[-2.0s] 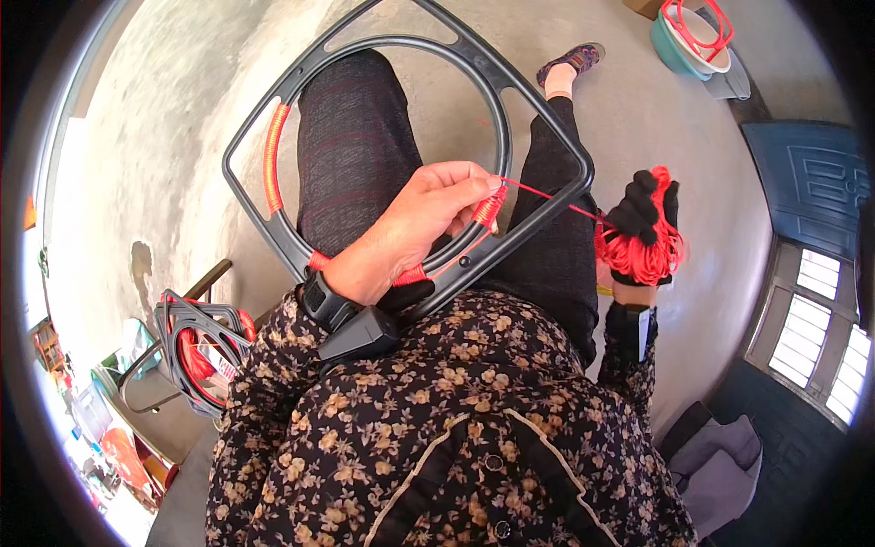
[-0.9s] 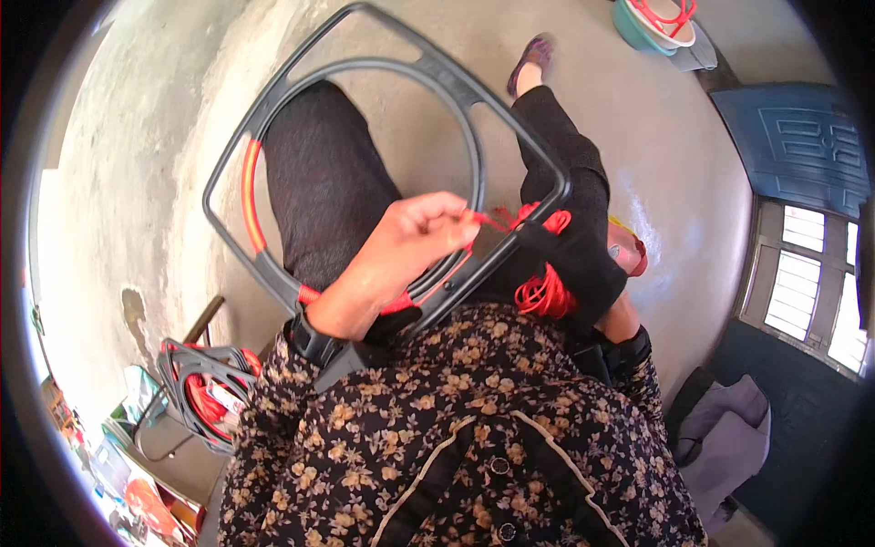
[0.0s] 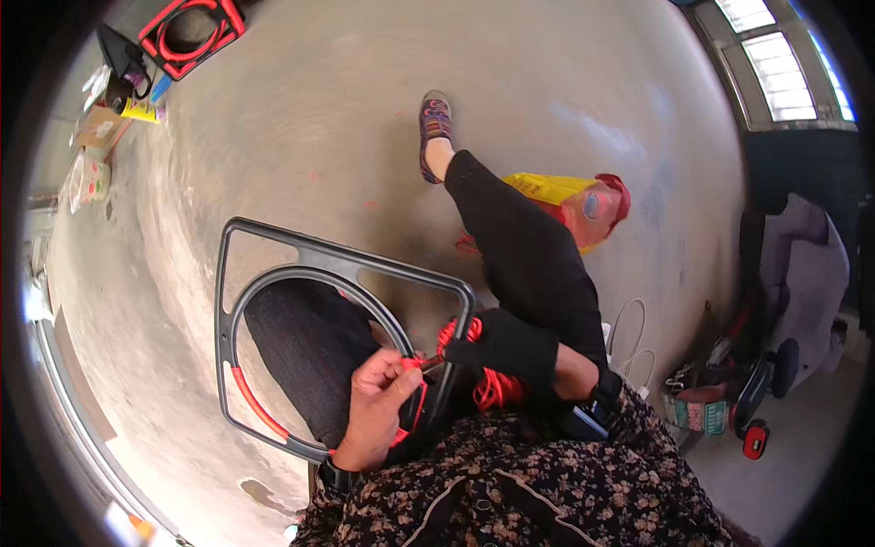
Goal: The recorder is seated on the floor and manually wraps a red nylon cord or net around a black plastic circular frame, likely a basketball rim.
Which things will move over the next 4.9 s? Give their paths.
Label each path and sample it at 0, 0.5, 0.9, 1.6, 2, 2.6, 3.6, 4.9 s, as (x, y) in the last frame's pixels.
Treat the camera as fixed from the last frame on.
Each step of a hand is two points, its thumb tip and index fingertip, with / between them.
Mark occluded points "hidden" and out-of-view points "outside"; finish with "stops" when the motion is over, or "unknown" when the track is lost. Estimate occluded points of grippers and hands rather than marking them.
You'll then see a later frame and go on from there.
black plastic frame with ring: (335, 349) (331, 343) (328, 336) (323, 383) (325, 361) (329, 337) (317, 339) (302, 351)
red nylon cord bundle: (484, 366) (471, 350) (500, 294) (421, 258) (444, 304) (474, 251) (609, 171) (530, 224)
left hand: (416, 374)/(413, 367) (390, 349)/(397, 346) (396, 340)/(412, 343) (416, 376)/(434, 379) (430, 349)/(436, 343) (426, 317)/(440, 327) (396, 314)/(409, 319) (364, 340)/(384, 342)
right hand: (447, 354)/(446, 350) (434, 341)/(431, 338) (506, 251)/(485, 257) (431, 222)/(424, 217) (486, 315)/(463, 308) (522, 280)/(495, 250) (616, 138)/(603, 136) (535, 245)/(521, 217)

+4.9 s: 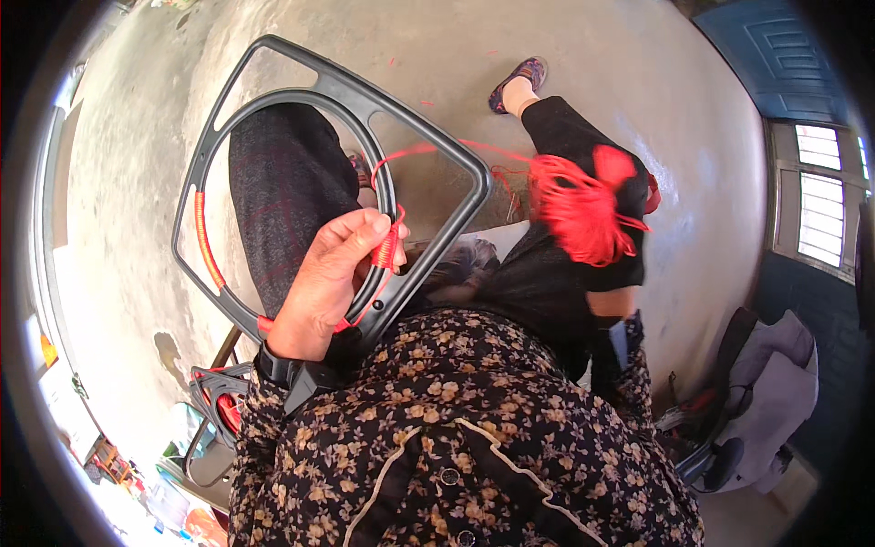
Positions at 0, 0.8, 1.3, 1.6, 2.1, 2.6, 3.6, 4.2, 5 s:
black plastic frame with ring: (308, 198) (333, 196) (279, 205) (180, 236) (326, 203) (343, 191) (328, 196) (343, 194) (335, 195)
red nylon cord bundle: (584, 202) (419, 147) (443, 216) (474, 205) (427, 157) (476, 239) (646, 242) (458, 209) (490, 204)
left hand: (382, 217)/(398, 232) (434, 229)/(435, 240) (246, 214)/(281, 220) (170, 248)/(186, 242) (408, 210)/(424, 220) (427, 230)/(445, 221) (417, 203)/(426, 209) (433, 222)/(440, 215) (436, 219)/(443, 231)
right hand: (580, 223)/(578, 192) (508, 206)/(494, 187) (453, 222)/(455, 209) (497, 199)/(497, 182) (483, 151)/(480, 124) (480, 244)/(466, 220) (637, 220)/(652, 190) (473, 236)/(464, 210) (547, 233)/(530, 207)

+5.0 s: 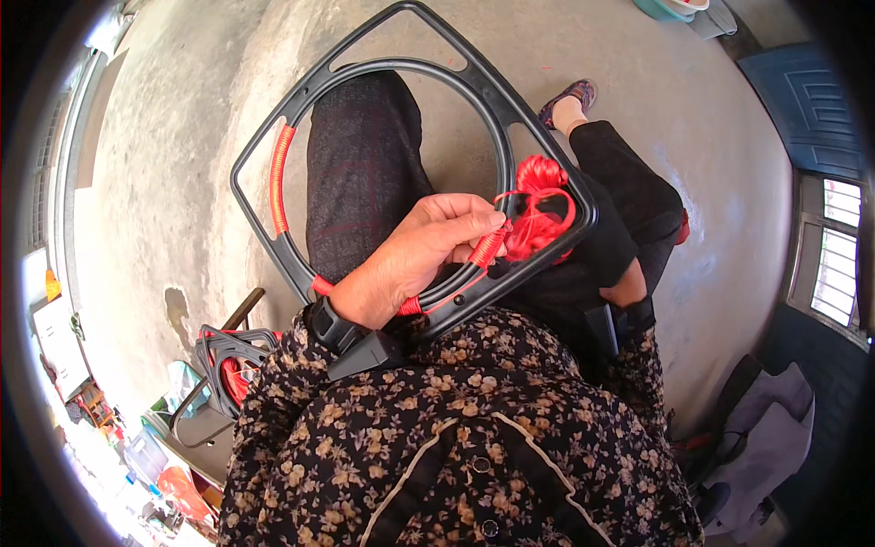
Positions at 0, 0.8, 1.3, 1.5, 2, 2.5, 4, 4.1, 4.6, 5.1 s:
red nylon cord bundle: (537, 212) (618, 196) (509, 241) (528, 247) (567, 208) (659, 212) (531, 229) (556, 219) (703, 285) (698, 259)
left hand: (497, 216)/(500, 229) (492, 205)/(496, 218) (495, 214)/(510, 214) (495, 225)/(507, 231) (490, 201)/(498, 217) (496, 208)/(502, 220) (499, 216)/(506, 226) (495, 211)/(502, 224) (484, 196)/(495, 204) (486, 183)/(492, 197)
right hand: (586, 249)/(576, 221) (623, 196)/(632, 183) (518, 237)/(515, 219) (522, 241)/(518, 224) (565, 246)/(559, 229) (690, 201)/(666, 184) (572, 264)/(564, 244) (600, 253)/(590, 237) (730, 260)/(722, 253) (726, 239)/(718, 230)

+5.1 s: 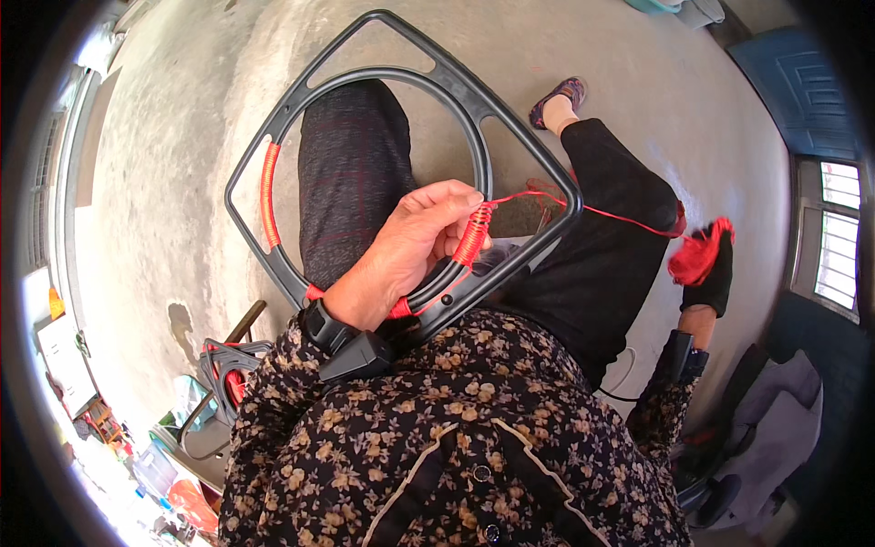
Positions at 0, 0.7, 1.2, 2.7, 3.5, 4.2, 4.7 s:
red nylon cord bundle: (697, 254) (486, 219) (515, 231) (686, 255) (491, 215) (515, 227) (526, 219)
left hand: (471, 190)/(479, 204) (480, 211)/(492, 211) (486, 224)/(493, 223) (474, 191)/(481, 209) (491, 223)/(501, 212) (497, 227)/(503, 224) (488, 206)/(492, 223)
right hand: (724, 232)/(716, 223) (522, 244)/(515, 216) (541, 269)/(534, 221) (710, 226)/(697, 214) (539, 251)/(526, 227) (523, 242)/(522, 192) (561, 226)/(556, 188)

